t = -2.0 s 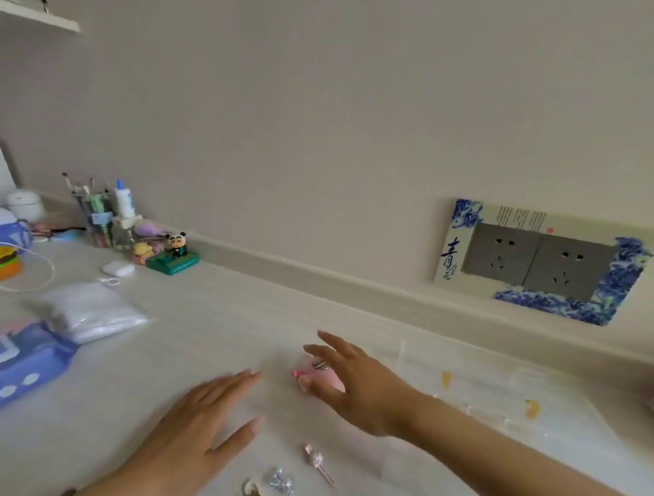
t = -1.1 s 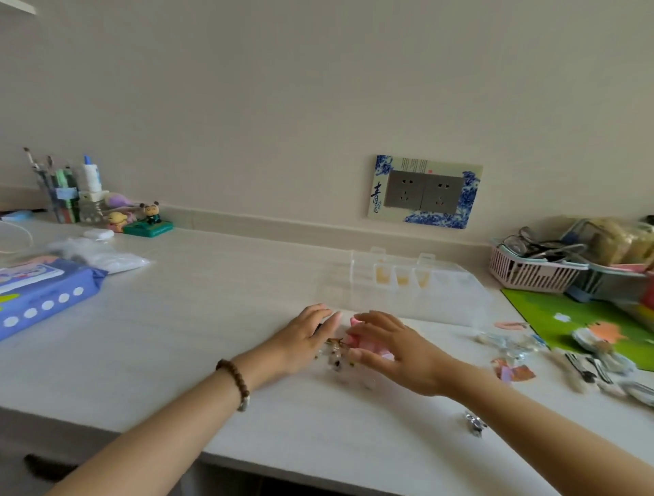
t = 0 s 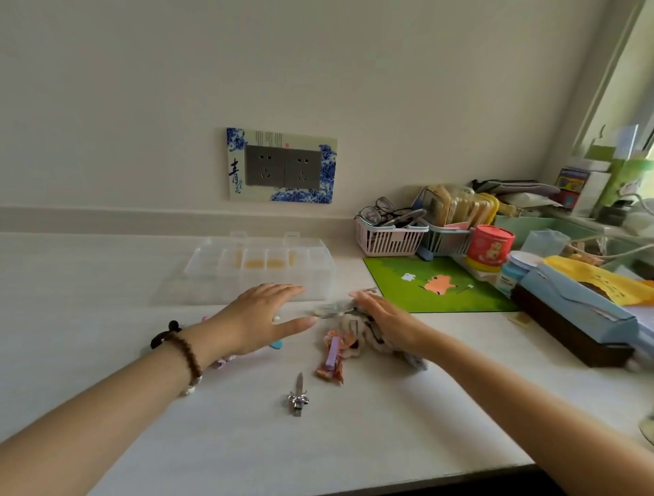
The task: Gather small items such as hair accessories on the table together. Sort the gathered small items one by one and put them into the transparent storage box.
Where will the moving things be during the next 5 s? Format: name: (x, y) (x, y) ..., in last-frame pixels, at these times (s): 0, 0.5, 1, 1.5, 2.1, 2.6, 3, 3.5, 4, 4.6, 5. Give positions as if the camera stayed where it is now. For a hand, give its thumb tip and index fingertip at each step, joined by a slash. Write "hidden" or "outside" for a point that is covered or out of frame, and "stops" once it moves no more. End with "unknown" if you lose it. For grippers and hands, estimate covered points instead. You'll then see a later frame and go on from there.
fluffy pink hair clip: (218, 332) (233, 340) (221, 336) (231, 337) (224, 331) (218, 326) stops
blue patterned fabric bow: (335, 310) (317, 321) (306, 323) (285, 328) (288, 334) (287, 330) (310, 261) (319, 260) (315, 271) stops
blue patterned fabric bow: (401, 350) (371, 363) (356, 376) (321, 390) (321, 390) (321, 390) (321, 390) (321, 390) (321, 390) (319, 390) (321, 322)
slim peach hair clip: (353, 295) (345, 299) hidden hidden hidden hidden (293, 325) stops
black claw clip: (167, 335) (169, 338) (172, 340) (170, 343) (167, 347) (179, 342) stops
cream hair clip with black clasp: (374, 333) (331, 349) (324, 353) hidden hidden hidden hidden hidden hidden hidden (290, 357)
cream hair clip with black clasp: (353, 333) (278, 365) stops
floral bow with purple clip: (333, 355) (333, 355) (333, 355) (264, 383) (256, 386) (249, 403) stops
clear hair clip with pink end: (176, 384) (176, 384) (191, 376) hidden hidden (187, 396) stops
clear clip with yellow and green decoration: hidden (172, 371) hidden hidden hidden (195, 375) stops
left hand: (313, 321)/(308, 285) (265, 327)/(262, 285) (206, 370)/(208, 292) (258, 417)/(247, 298) (261, 413)/(262, 309) (246, 273)/(257, 254) (249, 269)/(260, 260) (244, 268)/(259, 259) (240, 265)/(258, 257) (316, 392)/(322, 366) (312, 305)/(315, 321)
right hand: (358, 293)/(350, 297) (342, 283)/(336, 305) (325, 347)/(324, 310) (302, 300)/(290, 292) (287, 292)/(273, 296) (283, 331)/(291, 329) (308, 265)/(313, 255) (311, 237)/(326, 256) (324, 237)/(313, 254) (323, 393)/(330, 380) (332, 330)/(328, 312)

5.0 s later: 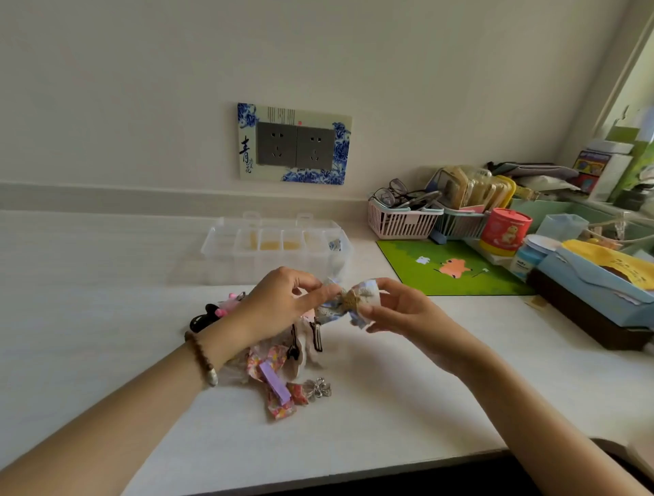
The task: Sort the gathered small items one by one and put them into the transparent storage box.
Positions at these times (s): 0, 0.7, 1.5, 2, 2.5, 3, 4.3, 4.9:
blue patterned fabric bow: (347, 303) (341, 235) (338, 247) stops
slim peach hair clip: (313, 306) (313, 306) (313, 306) (312, 306) (319, 286) (321, 252) hidden hidden
small blue-grey hair clip: hidden hidden hidden hidden hidden hidden (288, 304) (328, 235)
left hand: (339, 286)/(339, 303) (281, 243)/(286, 241) (278, 244)/(287, 244) (277, 243)/(291, 251) (269, 252)/(280, 242) (261, 258)/(274, 243) stops
right hand: (359, 311)/(352, 294) (333, 214)/(339, 211) (334, 226)/(329, 250) (312, 292)/(308, 289) (319, 293)/(330, 294) (318, 239)/(316, 239) (288, 296)/(298, 298) (323, 223)/(331, 214)

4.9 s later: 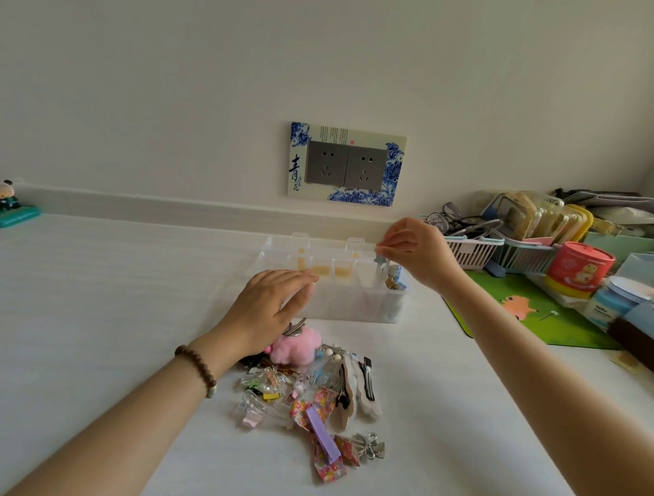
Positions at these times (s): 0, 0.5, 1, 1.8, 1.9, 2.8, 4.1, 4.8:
fluffy pink hair clip: (295, 347) (295, 347) (288, 326) (271, 262) (272, 265) (274, 284) stops
black claw clip: (252, 360) (252, 360) (252, 360) (252, 360) (252, 360) (255, 344) (300, 258) (297, 290)
left hand: (311, 286)/(324, 274) (283, 253)/(292, 240) (264, 276)/(261, 250) (269, 267)/(266, 241) (268, 267)/(268, 247) (262, 266)/(262, 249) stops
right hand: (376, 252)/(385, 242) (309, 309)/(307, 302) (279, 328)/(283, 309) (263, 244)/(278, 245) (268, 245)/(274, 247) (247, 352)/(247, 331) (287, 266)/(295, 249) (255, 334)/(257, 317)

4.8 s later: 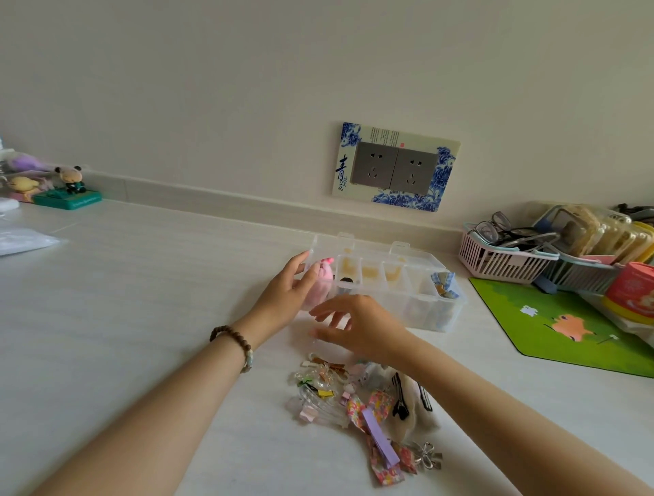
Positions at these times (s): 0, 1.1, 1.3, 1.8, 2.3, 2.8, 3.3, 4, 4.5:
pearl hair clip: (384, 361) (384, 361) (384, 360) (396, 307) hidden hidden hidden hidden hidden
silver metal hair clip: (372, 348) (372, 348) (372, 348) (372, 348) (361, 343) (379, 339) (443, 280) hidden hidden
turquoise hair clip: (362, 356) (362, 356) (362, 356) (362, 356) (362, 356) (362, 356) (362, 356) (350, 355) (360, 333)
left hand: (317, 263)/(311, 246) (314, 262)/(314, 246) (315, 264)/(313, 246) (340, 273)/(344, 254) (339, 273)/(345, 257) (339, 272)/(345, 257) (342, 275)/(346, 261) (333, 271)/(345, 259) (335, 272)/(344, 259)
right hand: (308, 330)/(307, 313) (369, 339)/(369, 339) (357, 342)/(365, 345) (389, 303)/(389, 306) (349, 344)/(359, 339) (368, 326)/(375, 314) (429, 273)/(435, 256) (339, 345)/(338, 335) (351, 324)/(354, 317)

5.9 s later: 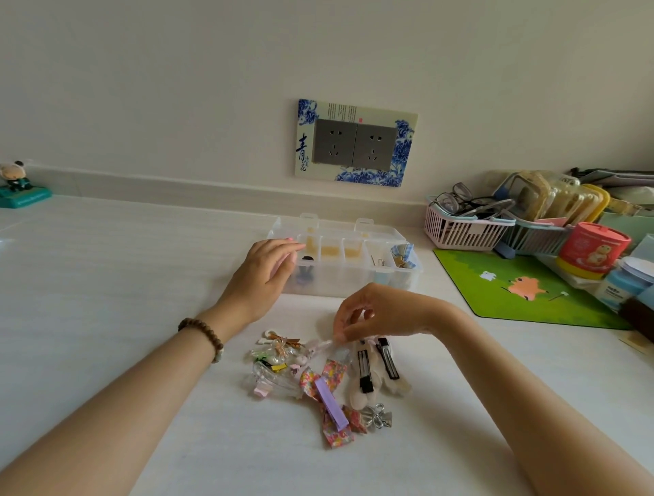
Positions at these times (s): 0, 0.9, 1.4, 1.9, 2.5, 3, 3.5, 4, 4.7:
pale pink hair clip: (325, 345) (373, 256) hidden hidden hidden hidden hidden hidden hidden
translucent beaded hair clip: hidden (341, 348) (344, 345) (350, 311) (376, 256) stops
cream hair clip with black clasp: (389, 364) (389, 364) (389, 364) (389, 364) (389, 364) (391, 364) (393, 268) (353, 254) (351, 260)
right hand: (336, 337)/(333, 335) (369, 244)/(372, 245) (337, 331)/(342, 328) (346, 302)/(347, 293) (376, 245)/(377, 237) (381, 358)/(380, 341) (397, 255)/(396, 246) (347, 235)/(346, 238) (358, 364)/(362, 347)

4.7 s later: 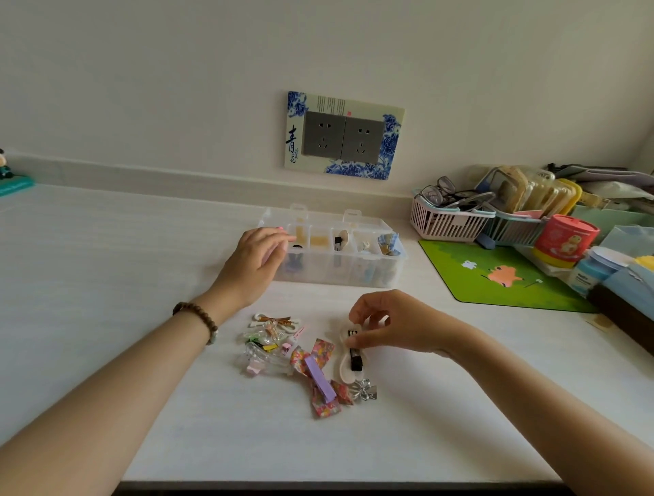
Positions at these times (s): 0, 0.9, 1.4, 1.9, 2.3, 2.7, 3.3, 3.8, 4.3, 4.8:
cream hair clip with black clasp: (354, 354) (341, 243) (339, 246) hidden hidden hidden hidden hidden hidden hidden
small clear and blue claw clip: (347, 320) (347, 320) (347, 320) (350, 323) (357, 308) (355, 307) (302, 229) hidden hidden hidden
floral bow with purple clip: (319, 378) (319, 378) (319, 378) (319, 378) (319, 378) (319, 378) (319, 378) (320, 371) (345, 230) (344, 243)
left hand: (284, 242)/(294, 236) (286, 240)/(296, 233) (286, 241)/(295, 235) (283, 240)/(295, 235) (283, 239)/(295, 234) (283, 238)/(295, 234) (266, 234)/(280, 226) stops
right hand: (345, 343)/(349, 329) (337, 228)/(337, 229) (342, 238)/(336, 243) (348, 329)/(342, 322) (351, 293)/(348, 284) (349, 311)/(345, 297) (306, 229)/(305, 223) (317, 340)/(319, 346) (353, 211)/(356, 217) (341, 220)/(344, 250)

